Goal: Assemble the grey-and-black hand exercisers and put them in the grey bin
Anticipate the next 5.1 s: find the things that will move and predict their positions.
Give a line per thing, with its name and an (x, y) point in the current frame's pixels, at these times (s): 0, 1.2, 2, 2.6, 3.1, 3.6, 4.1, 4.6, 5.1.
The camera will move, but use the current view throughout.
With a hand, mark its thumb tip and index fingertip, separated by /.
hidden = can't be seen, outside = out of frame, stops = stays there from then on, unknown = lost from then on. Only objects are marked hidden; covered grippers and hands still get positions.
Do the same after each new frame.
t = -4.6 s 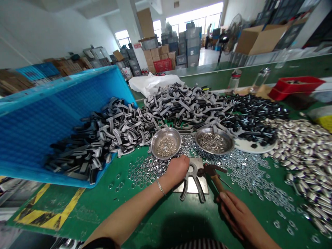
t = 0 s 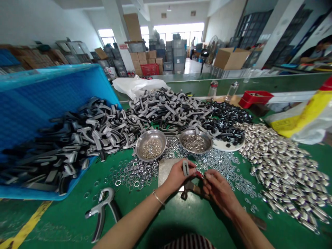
grey-and-black exerciser handle with short fork: (186, 169) (175, 185) (125, 195) (168, 182) (172, 181) (173, 181) (171, 182) (172, 183) (172, 192)
silver coil spring: (204, 178) (184, 180) (124, 185) (164, 171) (169, 173) (163, 163) (165, 166) (168, 172) (171, 181)
adjusting screw with black knob: hidden hidden hidden hidden hidden hidden (191, 174) (186, 184) (185, 191)
left hand: (197, 170)/(196, 167) (177, 189)/(175, 177) (128, 184)/(132, 187) (168, 172)/(170, 172) (173, 174)/(174, 176) (169, 161)/(172, 167) (170, 168)/(176, 173) (173, 174)/(174, 178) (176, 185)/(178, 187)
right hand: (208, 175)/(207, 175) (182, 182)/(184, 180) (148, 182)/(151, 183) (175, 179)/(174, 182) (187, 186)/(181, 176) unknown

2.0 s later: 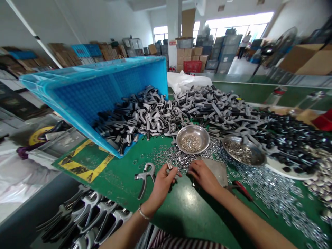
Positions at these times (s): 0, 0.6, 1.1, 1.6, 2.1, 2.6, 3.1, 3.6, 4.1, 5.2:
grey-and-black exerciser handle with short fork: (172, 175) (213, 180) (218, 181) (221, 181) (222, 182) (224, 182) (225, 191) (218, 190) (216, 188) (224, 194)
silver coil spring: (170, 167) (207, 168) (211, 172) (209, 160) (212, 164) (216, 170) (220, 181) (211, 180) (211, 178) (217, 189)
adjusting screw with black knob: hidden hidden hidden hidden (238, 183) (231, 190) (228, 196) (220, 196) (217, 196) (220, 200)
left hand: (178, 166)/(178, 171) (216, 171)/(216, 172) (222, 175)/(219, 177) (222, 161)/(221, 168) (225, 168)/(226, 174) (230, 175)/(227, 179) (234, 187)/(232, 189) (223, 185)/(222, 188) (221, 186)/(220, 189) (227, 186)/(229, 188)
right hand: (189, 172)/(191, 174) (224, 180)/(221, 183) (231, 192)/(226, 180) unknown

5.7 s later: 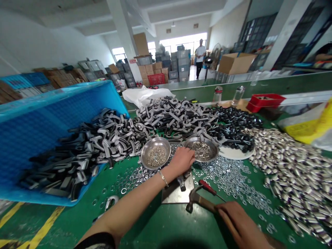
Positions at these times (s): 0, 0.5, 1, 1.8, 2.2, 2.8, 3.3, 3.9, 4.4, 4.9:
wooden-handled claw hammer: (220, 212) (216, 211) (231, 211) (219, 192) (209, 187) (231, 203) stops
grey-and-black exerciser handle with short fork: (176, 184) (176, 184) (176, 184) (180, 183) (177, 179) (175, 182) (178, 176) (188, 215) (188, 229) (191, 225)
grey-and-black exerciser handle with hooked head: hidden hidden hidden hidden hidden hidden (163, 129) (158, 186) (169, 217) (177, 206)
silver coil spring: (187, 175) (187, 175) (187, 175) (186, 176) (187, 177) (188, 178) (191, 170) (190, 185) (189, 192) (189, 192)
left hand: (196, 160)/(193, 159) (196, 150)/(198, 151) (197, 150)/(198, 150) (184, 181)/(182, 174) (183, 192)/(177, 166) (170, 130)/(168, 128) (166, 126)/(167, 128) (160, 195)/(164, 181) (173, 200)/(176, 202) (179, 202)/(181, 203)
right hand: (219, 213)/(215, 211) (216, 214)/(214, 211) (237, 226)/(240, 222) (213, 195)/(215, 198) (201, 183)/(199, 181) (188, 177)/(188, 178) (187, 167)/(186, 169) (182, 189)/(187, 196) (184, 203)/(187, 206) (185, 206)/(186, 206)

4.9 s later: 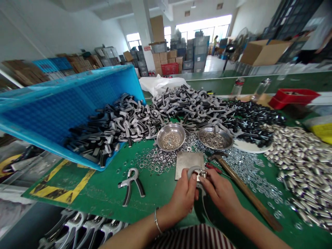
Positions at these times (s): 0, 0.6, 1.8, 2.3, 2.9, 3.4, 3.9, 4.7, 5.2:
grey-and-black exerciser handle with short fork: (204, 197) (205, 209) (190, 176) (190, 176) (190, 176) (191, 175) (195, 173) (194, 171) (197, 175)
grey-and-black exerciser handle with hooked head: (191, 181) (200, 197) (186, 165) (186, 164) (187, 165) (191, 162) (191, 163) (185, 165) (182, 167)
silver coil spring: (202, 174) hidden (197, 164) (197, 164) (197, 163) (197, 162) (197, 162) (196, 163) hidden
left hand: (197, 176)/(197, 179) (213, 217)/(199, 189) (209, 136)/(210, 136) (183, 158)/(185, 158) (188, 161)/(188, 163) (192, 162)/(190, 163) (197, 177)/(200, 168) (206, 188)/(205, 188) (199, 165)/(196, 160)
right hand: (201, 180)/(202, 182) (201, 193)/(198, 194) (216, 135)/(215, 136) (203, 159)/(205, 163) (196, 160)/(196, 161) (198, 156)/(198, 158) (213, 190)/(219, 199) (205, 183)/(209, 189) (201, 157)/(203, 161)

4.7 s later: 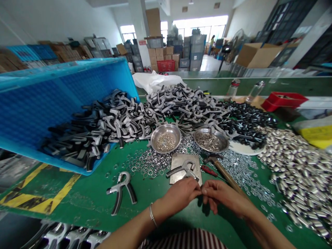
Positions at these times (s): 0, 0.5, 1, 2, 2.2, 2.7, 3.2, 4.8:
wooden-handled claw hammer: (237, 190) (237, 190) (237, 190) (217, 176) (220, 182) (228, 185) (234, 194) (243, 201)
grey-and-black exerciser handle with short fork: (190, 175) (193, 178) (192, 177) (190, 177) (184, 179) (180, 180) (187, 181) (188, 174)
adjusting screw with black knob: (197, 180) (196, 181) (195, 180) (194, 182) (194, 183) (189, 185) (191, 187) (196, 174)
left hand: (202, 193)/(200, 193) (195, 168)/(191, 162) (193, 167)/(192, 163) (192, 178)/(185, 162) (180, 175)/(183, 169) (169, 167)/(171, 163) (186, 183)/(187, 164) (189, 188)/(196, 188)
right hand: (202, 188)/(205, 195) (197, 160)/(199, 164) (197, 163)/(197, 164) (210, 175)/(207, 175) (215, 179)/(212, 182) (220, 179)/(220, 184) (229, 188)/(229, 192) (201, 198)/(197, 188)

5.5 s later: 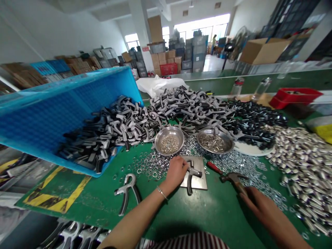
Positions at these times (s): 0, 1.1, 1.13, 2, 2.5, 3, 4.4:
wooden-handled claw hammer: (245, 196) (211, 178) (212, 179) (267, 214) stops
red-handled screwdriver: (218, 170) (218, 170) (218, 170) (218, 170) (213, 162) (192, 153) (206, 157)
grey-and-black exerciser handle with short fork: (190, 179) (192, 178) (192, 179) (206, 195) (180, 176) (181, 175) (179, 178)
grey-and-black exerciser handle with hooked head: (184, 166) (186, 168) (186, 169) (202, 181) (192, 175) (192, 178) (193, 179)
silver coil spring: (192, 165) hidden hidden (214, 178) (184, 162) stops
adjusting screw with black knob: (200, 174) hidden hidden (216, 193) hidden hidden (174, 170)
left hand: (187, 164)/(187, 167) (191, 176)/(181, 157) (191, 176)/(182, 158) (203, 184)/(200, 183) (178, 168)/(179, 164) (185, 177)/(184, 166) (171, 153)/(172, 152)
right hand: (241, 195)/(243, 196) (205, 177)/(204, 177) (208, 179)/(205, 179) (261, 199)/(266, 206) (217, 163)/(214, 163) (194, 155)/(197, 158) (209, 163)/(211, 161)

